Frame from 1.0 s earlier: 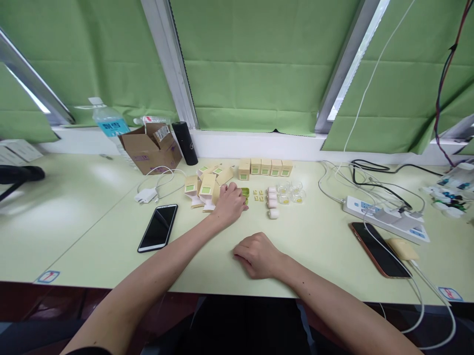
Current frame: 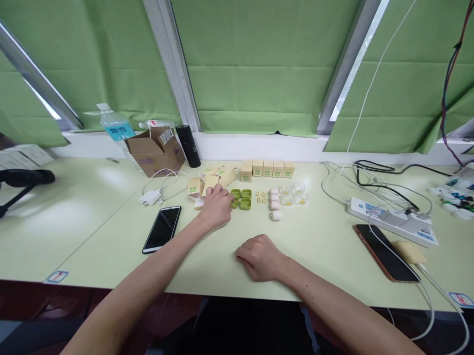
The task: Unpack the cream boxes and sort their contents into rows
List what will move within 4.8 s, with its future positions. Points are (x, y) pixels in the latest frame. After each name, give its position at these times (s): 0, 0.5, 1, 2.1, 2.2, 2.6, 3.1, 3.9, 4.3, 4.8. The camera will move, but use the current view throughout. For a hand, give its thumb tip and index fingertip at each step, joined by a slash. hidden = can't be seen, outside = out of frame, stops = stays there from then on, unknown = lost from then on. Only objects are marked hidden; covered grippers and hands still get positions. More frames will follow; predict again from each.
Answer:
cream box with green label: (246, 174) (246, 174) (246, 170) (254, 229) (253, 230) (251, 225) (248, 221) (250, 215) (249, 213) (252, 215)
left hand: (230, 207)/(234, 206) (233, 202)/(235, 205) (255, 180)/(251, 171) (243, 229)/(253, 215) (242, 227)/(250, 210) (244, 233)/(246, 209) (253, 231)/(245, 215) (244, 225)/(250, 208) (247, 225)/(258, 216) (248, 226)/(250, 215)
right hand: (242, 259)/(245, 263) (242, 259)/(245, 263) (242, 259)/(245, 263) (272, 200)/(265, 197) (269, 203)/(262, 202) (264, 220)/(257, 212) (257, 222)/(252, 212) (254, 222)/(256, 197) (255, 226)/(254, 196) (276, 209)/(272, 196)

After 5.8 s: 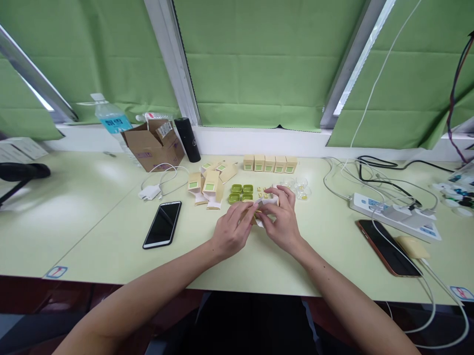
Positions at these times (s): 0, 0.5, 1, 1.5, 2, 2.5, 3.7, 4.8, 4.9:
cream box with green label: (256, 211) (235, 193) (237, 194) (238, 192) (261, 196) (265, 189) (254, 191) (258, 188) (258, 188)
green square lid: (260, 207) (268, 205) (257, 220) (258, 225) stops
clear plastic cup: hidden (260, 214) (256, 229) (258, 233) stops
small yellow loop: hidden (272, 202) (268, 208) (264, 215) (259, 221) stops
left hand: (247, 221)/(260, 204) (234, 203)/(231, 181) (237, 200)/(229, 181) (229, 192)/(234, 184) (253, 193)/(254, 179) (261, 203)/(255, 184) (254, 208)/(245, 186) (254, 200)/(247, 186) (256, 202)/(247, 186)
right hand: (261, 210)/(259, 215) (273, 200)/(275, 204) (263, 219)/(260, 221) (260, 218)/(257, 215) (272, 198)/(260, 198) (271, 191)/(270, 188) (257, 195)/(259, 188) (264, 190)/(262, 189) (264, 190)/(262, 189)

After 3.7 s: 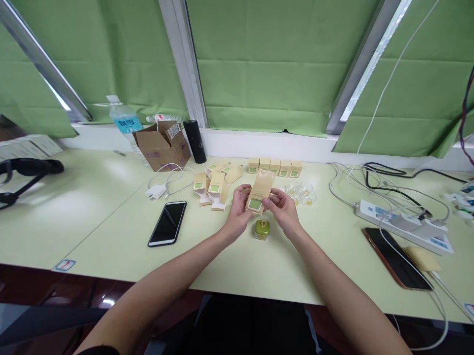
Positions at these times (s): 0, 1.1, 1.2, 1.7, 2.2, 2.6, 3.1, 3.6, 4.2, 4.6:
cream box with green label: (259, 194) (264, 191) (264, 191) (268, 192) (267, 196) (258, 184) (232, 174) (217, 168) stops
left hand: (259, 211)/(251, 189) (259, 203)/(252, 189) (261, 205)/(252, 189) (260, 205)/(256, 193) (262, 199)/(259, 202) (250, 185)/(244, 193) unknown
right hand: (263, 198)/(264, 191) (270, 194)/(267, 192) (270, 194)/(267, 192) (270, 193)/(271, 190) (267, 199)/(271, 192) (272, 193)/(275, 186) (271, 194)/(271, 191) (269, 196)/(268, 194) (274, 198)/(273, 200) (264, 225)/(263, 224)

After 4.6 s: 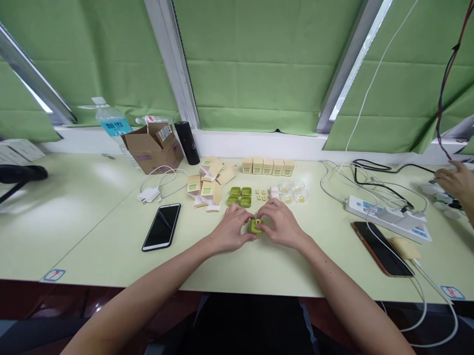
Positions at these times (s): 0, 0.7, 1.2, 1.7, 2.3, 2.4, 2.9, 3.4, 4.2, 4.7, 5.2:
green square lid: (256, 226) (257, 211) (254, 213) (239, 198) (240, 198) (240, 198) (245, 199) (239, 203) (239, 205) (237, 207) (236, 208)
clear plastic cup: (256, 233) (257, 218) (255, 222) (258, 214) (288, 203) stops
small yellow loop: (258, 222) (260, 206) (259, 207) (239, 189) (240, 190) (240, 189) (245, 193) hidden hidden hidden hidden
left hand: (257, 238)/(255, 225) (257, 227)/(251, 220) (253, 220)/(257, 206) (240, 202)/(234, 191) (241, 203)/(236, 192) (241, 204)/(236, 192) (244, 206)/(240, 195) (244, 207)/(241, 200) (240, 208)/(243, 197) (237, 206)/(243, 198) (238, 208)/(247, 202)
right hand: (258, 224)/(258, 223) (262, 207)/(261, 209) (260, 206)/(260, 207) (266, 215)/(262, 220) (294, 208)/(291, 213) (294, 208)/(290, 212) (257, 214)/(249, 209) (248, 209)/(240, 198) (247, 209)/(240, 201) (246, 211)/(238, 203) (245, 211)/(237, 204)

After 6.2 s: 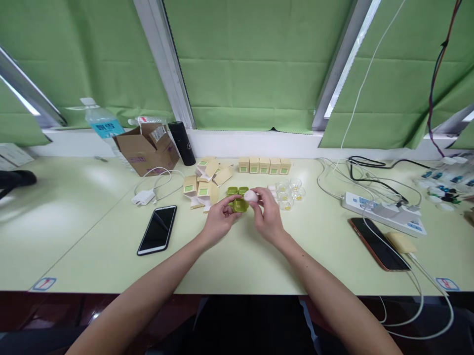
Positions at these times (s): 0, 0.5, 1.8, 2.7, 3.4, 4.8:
pale pink rounded insert: (250, 196) (272, 176) (270, 183) stops
right hand: (252, 202)/(249, 194) (272, 177)/(270, 174) (248, 203)/(244, 201) (240, 213)/(247, 198) (239, 214)/(246, 199) (247, 209)/(246, 201)

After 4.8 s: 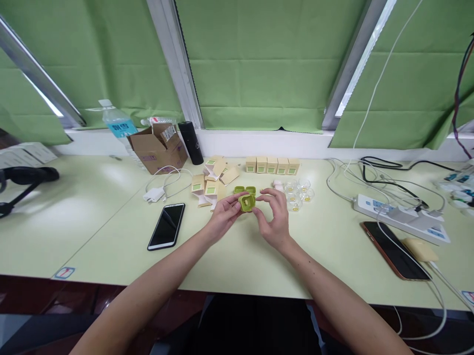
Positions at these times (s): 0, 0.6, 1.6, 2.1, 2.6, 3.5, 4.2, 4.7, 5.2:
cream box with green label: (251, 165) (251, 165) (251, 165) (251, 165) (251, 165) (251, 165) (251, 163) (250, 197) (251, 227)
green square lid: (247, 202) (249, 207) (237, 197) (235, 188) (250, 177) (251, 183) stops
small yellow loop: (247, 202) (254, 205) (268, 202) (266, 202) (269, 204) (269, 204) (269, 204) (269, 204) hidden
left hand: (243, 205)/(249, 195) (253, 217)/(253, 201) (242, 204)/(234, 192) (235, 194)/(232, 188) (248, 183)/(247, 178) (241, 176)/(247, 171) (248, 168)/(248, 158) (245, 204)/(239, 189) (246, 236)/(250, 212)
right hand: (254, 209)/(254, 201) (254, 210)/(249, 213) (273, 202)/(269, 207) (265, 205)/(263, 209) (241, 241)/(244, 244) (240, 243)/(244, 245) (239, 242)/(243, 244) (236, 246)/(247, 249) (268, 203)/(265, 210)

